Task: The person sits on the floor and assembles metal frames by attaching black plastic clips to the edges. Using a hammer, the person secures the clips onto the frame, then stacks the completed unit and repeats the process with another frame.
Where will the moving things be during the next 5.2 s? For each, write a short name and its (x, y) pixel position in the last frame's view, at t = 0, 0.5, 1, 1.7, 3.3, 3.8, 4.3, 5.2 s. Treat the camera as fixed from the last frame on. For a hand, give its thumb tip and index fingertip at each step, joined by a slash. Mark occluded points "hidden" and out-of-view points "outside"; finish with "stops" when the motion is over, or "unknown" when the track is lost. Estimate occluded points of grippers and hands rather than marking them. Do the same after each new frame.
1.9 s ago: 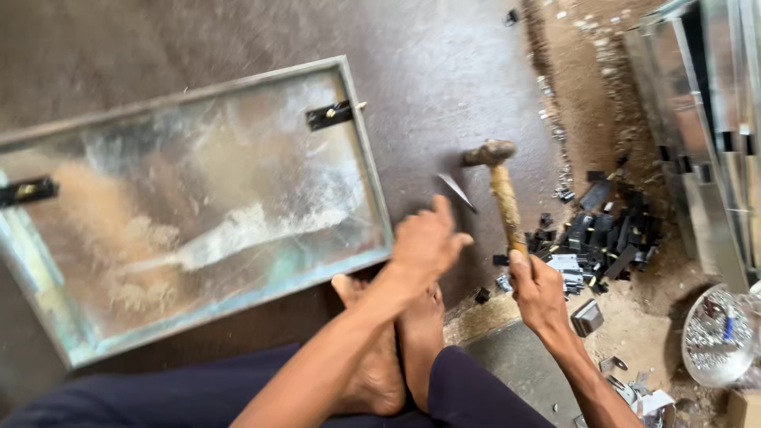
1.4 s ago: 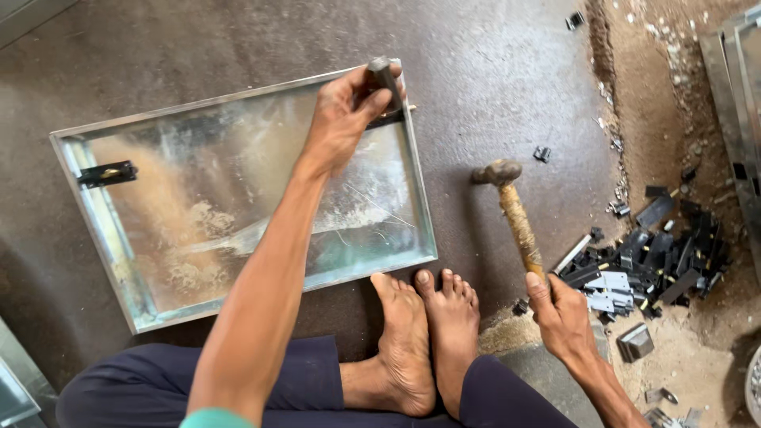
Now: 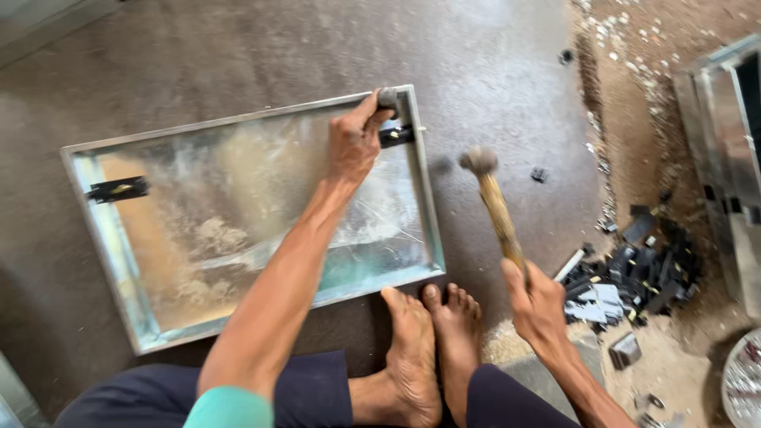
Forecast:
wooden-handled hammer: (496, 212) (590, 277) (590, 277) (590, 277) (481, 182) (457, 184) (453, 184) (467, 222)
rectangular metal frame with two black clips: (259, 214) (323, 204) (302, 207) (265, 186) hidden hidden (293, 203) (291, 224)
thick steel punch: (388, 103) (502, 63) stops
left hand: (389, 115)/(403, 105) (409, 140)/(394, 136) (388, 173)/(382, 147) (315, 183)/(287, 190) unknown
right hand: (509, 267)/(506, 277) (648, 195)/(657, 191) (649, 188)/(656, 194) (411, 132)/(416, 120) (494, 239)/(493, 260) (483, 236)/(486, 255) (493, 243)/(493, 263) (496, 279)/(491, 285)

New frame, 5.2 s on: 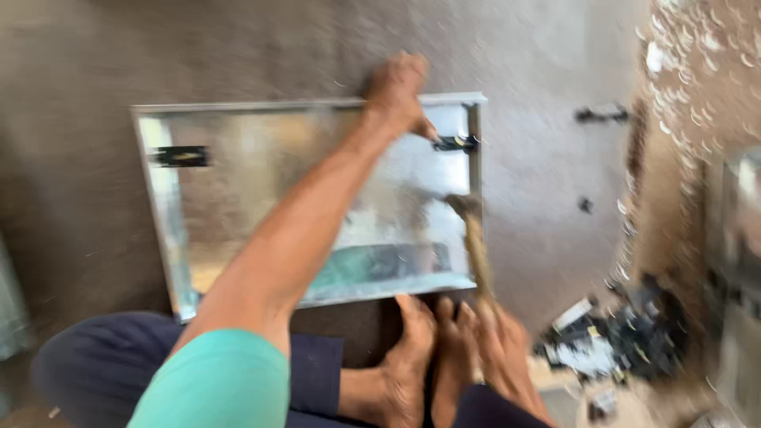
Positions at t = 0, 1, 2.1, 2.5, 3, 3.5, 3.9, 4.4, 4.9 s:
wooden-handled hammer: (476, 247) (566, 320) (566, 320) (566, 320) (566, 320) (566, 320) (566, 320) (566, 320) (553, 301)
rectangular metal frame with two black clips: (319, 202) (283, 171) hidden hidden hidden hidden hidden hidden hidden
rectangular sheet-metal frame: hidden hidden hidden hidden outside outside (718, 144) (338, 167) (338, 167)
left hand: (434, 133)/(418, 72) (367, 247)/(368, 255) unknown
right hand: (490, 309)/(482, 314) (399, 248)/(405, 236) (415, 204)/(418, 198) (408, 272)/(405, 258) (731, 340)/(739, 333) outside (612, 307)/(617, 304) (457, 306)/(456, 296) (548, 359)/(568, 341)

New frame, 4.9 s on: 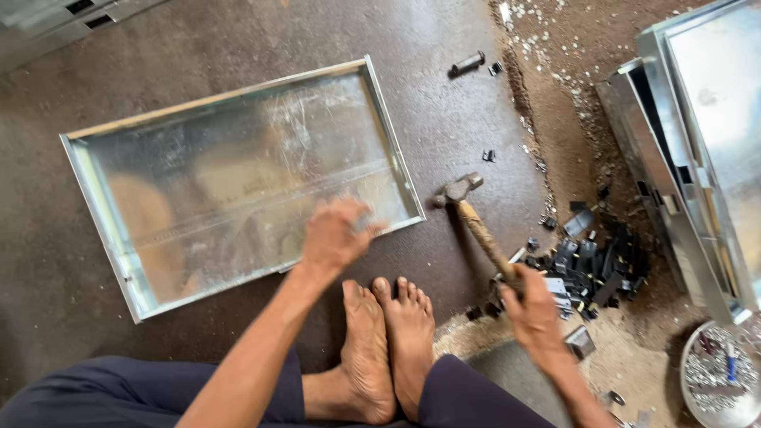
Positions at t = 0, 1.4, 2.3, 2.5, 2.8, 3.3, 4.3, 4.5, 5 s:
wooden-handled hammer: (480, 234) (519, 222) (457, 149) (433, 146) (410, 92) (431, 85) (484, 105) stops
rectangular sheet-metal frame: (244, 188) (244, 188) (244, 188) (244, 188) (244, 188) (244, 188) (305, 205) (298, 207) (283, 205)
left hand: (381, 221)/(362, 207) (353, 156)/(342, 123) (340, 203)/(317, 168) (339, 205)/(315, 170) (338, 199)/(309, 166) (340, 199)/(310, 165) (408, 78)/(388, 71) (407, 91)/(387, 87) (401, 93)/(371, 97)
right hand: (499, 287)/(510, 264) (529, 275)/(523, 268) (504, 182)/(478, 152) (487, 125)/(460, 126) (459, 100)/(446, 79) (453, 114)/(443, 108) (427, 77)/(399, 116) (429, 83)/(413, 131) (418, 85)/(405, 112)

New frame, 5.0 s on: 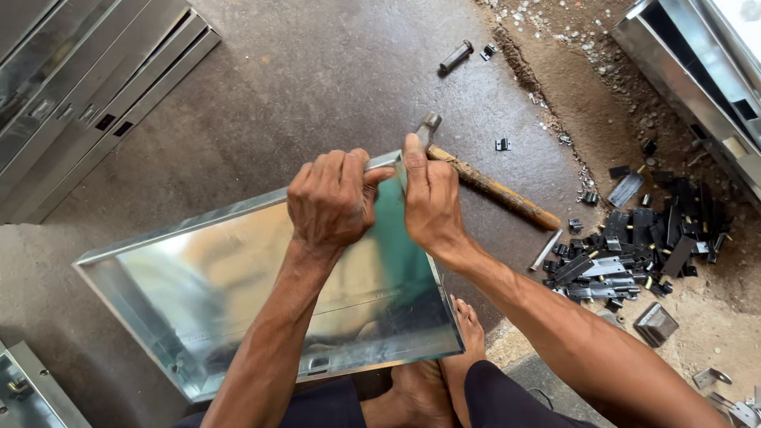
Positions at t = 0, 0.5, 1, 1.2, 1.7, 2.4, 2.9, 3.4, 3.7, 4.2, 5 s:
wooden-handled hammer: (480, 181) (453, 197) (426, 185) (414, 180) (409, 181) (415, 188) (422, 178) (433, 149) (460, 136) (426, 174) (550, 309)
rectangular sheet-metal frame: (285, 285) (243, 267) (224, 280) (228, 282) (231, 285) (247, 287) (268, 282) (279, 279) (281, 274) (271, 282) (255, 297)
left hand: (391, 164)/(361, 170) (341, 150)/(325, 139) (346, 156)/(324, 165) (346, 155)/(324, 165) (344, 156)/(325, 160) (340, 155)/(321, 166) (342, 154)/(325, 165) (334, 155)/(319, 167) (329, 156)/(314, 170) (329, 156)/(312, 169) (360, 272)/(349, 239)
right hand: (412, 149)/(407, 170) (468, 226)/(492, 197) (459, 225)/(462, 186) (442, 214)/(440, 175) (433, 217)/(435, 189) (443, 203)/(432, 192) (444, 183)/(433, 178) (439, 173)/(440, 184) (453, 165)/(439, 163) (446, 196)/(433, 193) (562, 339)/(545, 336)

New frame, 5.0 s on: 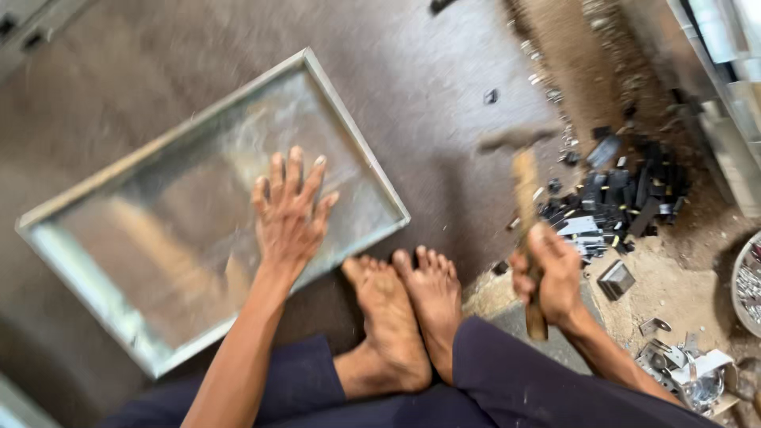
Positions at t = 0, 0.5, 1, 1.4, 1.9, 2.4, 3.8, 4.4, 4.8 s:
wooden-handled hammer: (527, 208) (499, 218) (471, 196) (485, 214) (486, 205) (204, 223) (491, 249) stops
rectangular sheet-metal frame: (220, 212) (203, 210) (164, 157) (260, 194) (202, 168) stops
left hand: (334, 183)/(320, 147) (318, 207)/(312, 190) (190, 198)/(181, 181) (316, 219)/(312, 231) (127, 231)/(101, 221) (28, 205)/(8, 187) (398, 215)/(384, 205) (307, 182)/(298, 163) (304, 193)/(293, 167)
right hand: (536, 237)/(520, 237) (508, 260)/(510, 243) (461, 244)/(473, 213) (453, 251)/(468, 227) (502, 252)/(508, 228) (200, 250)/(197, 216) (668, 143)/(665, 161) (543, 96)/(551, 85) (550, 103)/(560, 103)

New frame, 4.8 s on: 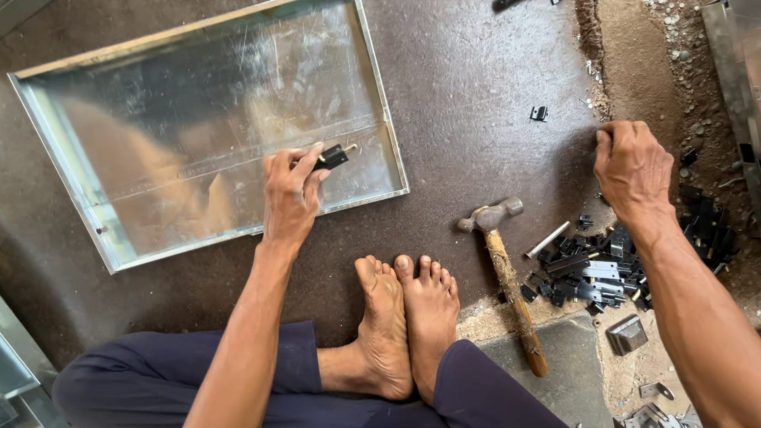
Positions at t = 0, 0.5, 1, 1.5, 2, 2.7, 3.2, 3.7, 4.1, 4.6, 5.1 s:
wooden-handled hammer: (507, 279) (507, 279) (507, 279) (507, 279) (507, 279) (491, 255) (490, 230) (443, 205) (533, 197) (671, 273) (524, 227)
black latch clip with brass pin: (329, 158) (323, 174) (348, 167) (364, 155) (368, 160) (373, 157) (383, 161) (385, 173) (376, 175) (384, 160) (384, 160)
thin steel rod: (547, 239) (547, 239) (547, 239) (547, 239) (547, 239) (547, 239) (547, 239) (547, 239) (509, 209) (451, 162) (376, 101)
left hand: (326, 177)/(320, 147) (315, 184)/(312, 163) (336, 175)/(338, 167) (354, 168)/(350, 151) (354, 169)/(350, 153) (371, 165)/(361, 152) (375, 179)/(362, 173) (368, 174)/(361, 173) (363, 191)/(357, 171) (546, 253)/(550, 221) (372, 125)/(367, 94)
right hand: (598, 135)/(608, 137) (588, 166)/(595, 161) (593, 131)/(600, 135) (468, 143)/(483, 120) (385, 164)/(396, 155) (459, 240)/(480, 215) (488, 307)/(485, 299) (441, 252)/(449, 265) (511, 267)/(503, 280) (628, 325)/(593, 334) (518, 290)/(506, 311)

